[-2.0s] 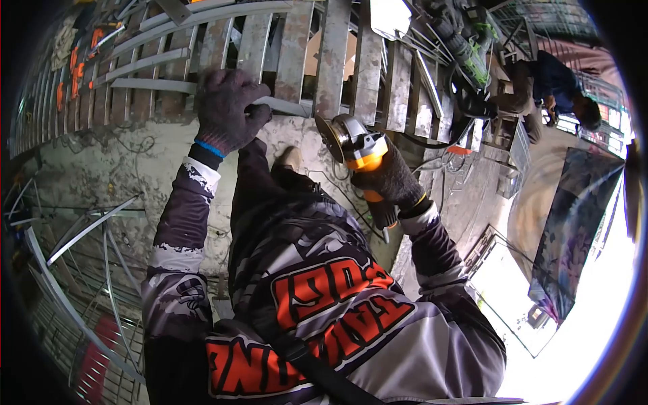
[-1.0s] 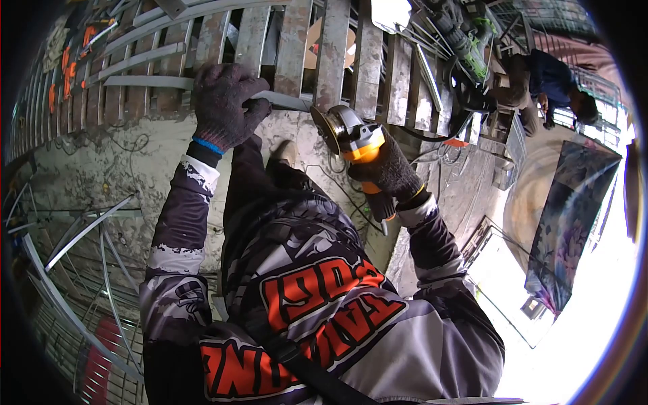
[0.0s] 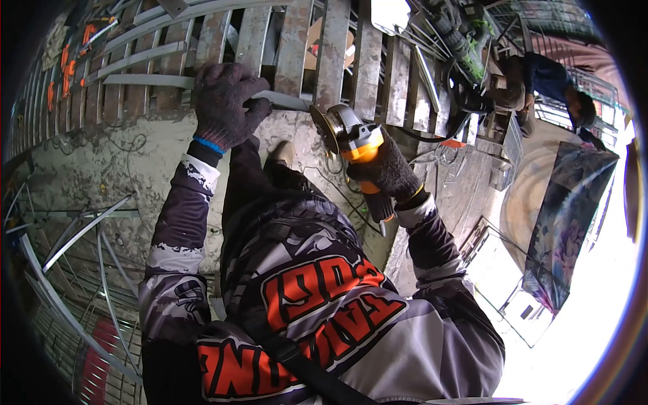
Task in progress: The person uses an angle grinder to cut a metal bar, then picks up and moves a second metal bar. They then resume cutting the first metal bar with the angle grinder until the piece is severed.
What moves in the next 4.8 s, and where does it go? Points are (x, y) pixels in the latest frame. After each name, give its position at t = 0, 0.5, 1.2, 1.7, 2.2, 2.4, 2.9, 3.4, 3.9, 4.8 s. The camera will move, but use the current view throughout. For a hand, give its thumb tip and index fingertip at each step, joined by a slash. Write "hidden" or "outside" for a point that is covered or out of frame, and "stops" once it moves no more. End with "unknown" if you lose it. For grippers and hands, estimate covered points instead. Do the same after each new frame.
long grey metal bar: (186, 81) (186, 82) (185, 82) (186, 83) (185, 82) (185, 82) (184, 82) (185, 82) (193, 83) (204, 84)
left hand: (261, 101)/(262, 86) (262, 101)/(262, 87) (260, 101)/(262, 86) (261, 101)/(262, 86) (262, 101)/(262, 87) (260, 101)/(262, 85) (260, 101)/(262, 85) (261, 101)/(262, 87) (281, 110)/(277, 87) (294, 112)/(294, 91)

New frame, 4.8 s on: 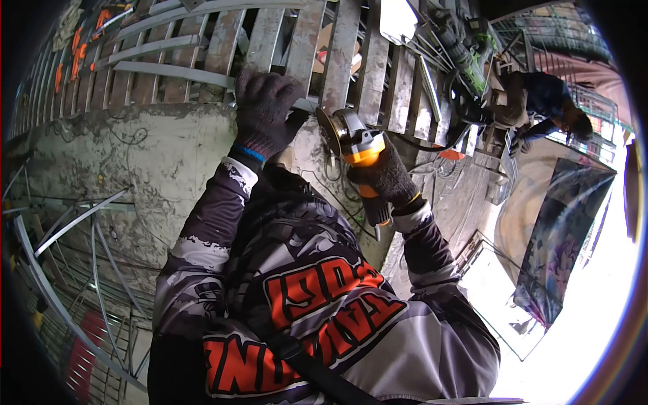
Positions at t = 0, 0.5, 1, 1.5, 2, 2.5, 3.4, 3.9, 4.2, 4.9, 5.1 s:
left hand: (301, 112)/(302, 92) (300, 112)/(303, 92) (297, 111)/(303, 92) (292, 108)/(303, 91) (292, 108)/(301, 91) (297, 108)/(302, 91) (294, 108)/(301, 91) (290, 110)/(301, 92) (289, 115)/(297, 93) (285, 112)/(288, 96) (285, 112)/(289, 96)

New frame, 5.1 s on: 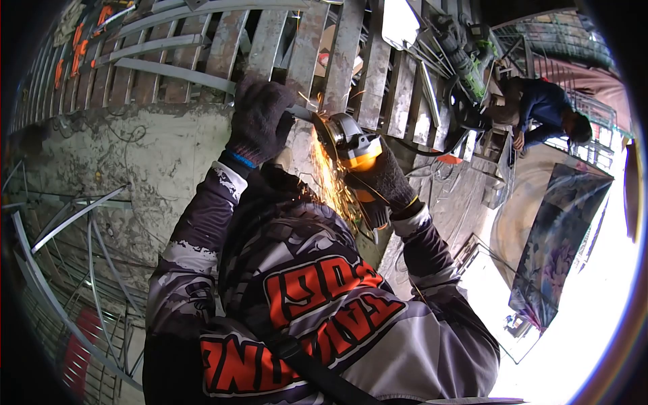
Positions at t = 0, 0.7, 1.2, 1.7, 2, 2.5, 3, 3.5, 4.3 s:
yellow and black angle grinder: (359, 155) (358, 152) (358, 149) (357, 146) (357, 146) (355, 144) (356, 142) (379, 155) (384, 161)
left hand: (286, 115)/(290, 100) (289, 115)/(289, 101) (289, 114)/(288, 101) (288, 114)/(289, 100) (287, 116)/(288, 101) (285, 115)/(288, 101) (286, 116)/(289, 101) (264, 112)/(276, 87) (264, 113)/(268, 101)
right hand: (343, 180)/(354, 140) (343, 178)/(352, 139) (341, 175)/(353, 136) (341, 172)/(352, 133) (339, 173)/(351, 131) (339, 172)/(348, 133) (338, 170)/(349, 129) (361, 175)/(369, 145) (364, 181)/(373, 150)

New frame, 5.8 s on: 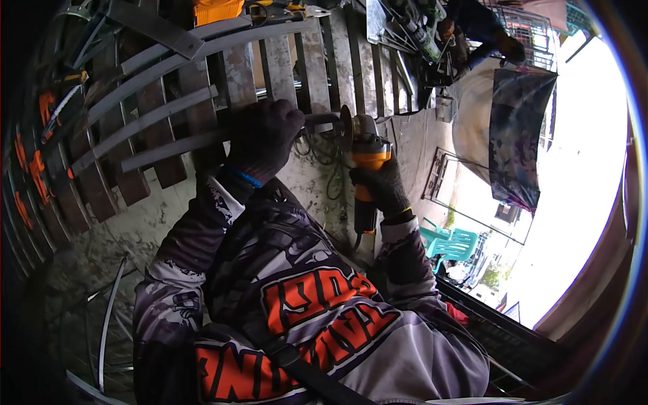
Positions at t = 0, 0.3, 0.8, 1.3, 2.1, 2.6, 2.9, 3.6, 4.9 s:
yellow and black angle grinder: (370, 155) (369, 151) (368, 146) (364, 149) (396, 183) (401, 172) (404, 169) (402, 165) (409, 164)
long grey metal bar: (218, 136) (218, 135) (221, 133) (224, 132) (332, 125) (336, 128) (346, 127) (347, 123) (200, 151)
left hand: (290, 131)/(296, 118) (290, 129)/(295, 117) (294, 125)/(294, 122) (290, 131)/(298, 118) (318, 127)/(338, 110) (322, 128)/(344, 118) (335, 136)/(347, 120) (336, 135)/(345, 119) (327, 131)/(345, 121)
right hand: (352, 173)/(364, 152) (351, 167)/(363, 146) (348, 163)/(361, 141) (348, 167)/(362, 144) (384, 189)/(388, 177) (391, 178)/(394, 166) (395, 178)/(396, 164) (393, 175)/(394, 159) (399, 145)/(402, 130)

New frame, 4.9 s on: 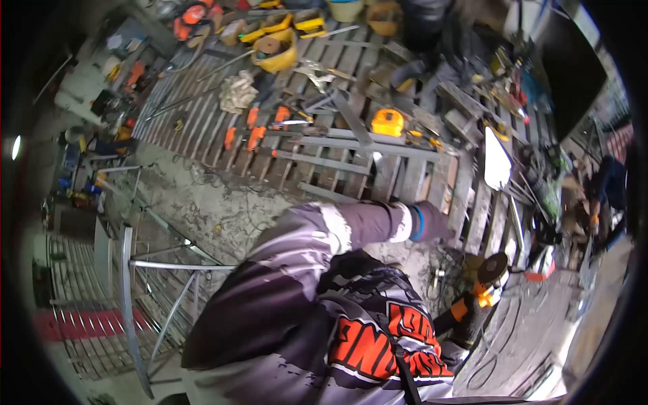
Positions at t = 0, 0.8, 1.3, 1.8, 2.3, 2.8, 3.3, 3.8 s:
yellow and black angle grinder: (484, 295) (491, 275) (487, 290) (472, 298) (470, 277) (471, 292) (466, 298) (463, 282)
long grey metal bar: (349, 199) (364, 205) (425, 226) (429, 233) (431, 235) (430, 234) (430, 233) (425, 229)
left hand: (429, 235)/(448, 237) (426, 232)/(449, 224) (418, 228)/(422, 216) (422, 235)/(435, 225) (421, 238)/(437, 225) (422, 235)/(434, 227) (422, 231)/(430, 226) (421, 233)/(434, 224)
right hand: (481, 271)/(490, 262) (474, 277)/(480, 268) (473, 290)/(484, 283) (462, 302)/(490, 296) (468, 284)/(490, 267) (468, 301)/(489, 285) (456, 304)/(485, 296) (451, 288)/(483, 277)

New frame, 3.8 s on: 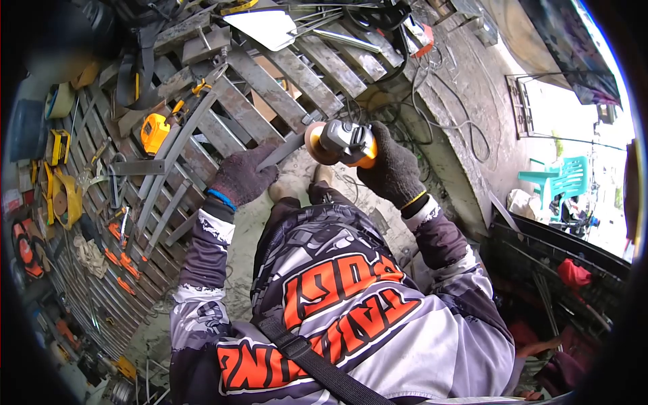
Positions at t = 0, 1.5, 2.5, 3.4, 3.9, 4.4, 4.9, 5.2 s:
yellow and black angle grinder: (359, 150) (374, 144) (367, 155) (376, 154) (366, 147) (376, 141) (379, 146) (376, 149)
long grey metal bar: (272, 159) (288, 144) (285, 166) (265, 162) (280, 146) (272, 153) (285, 161) (290, 163)
left hand: (272, 167)/(274, 144) (276, 149)/(284, 153) (273, 168)/(280, 172) (260, 168)/(255, 163) (278, 157)/(273, 140) (278, 166)/(282, 147) (284, 170)/(288, 157) (288, 173)/(288, 165)
right hand: (357, 166)/(371, 125) (361, 158)/(387, 123) (362, 174)/(382, 132) (364, 175)/(382, 137) (351, 172)/(358, 139) (361, 158)/(390, 120) (369, 164)/(393, 124) (370, 166)/(394, 126)

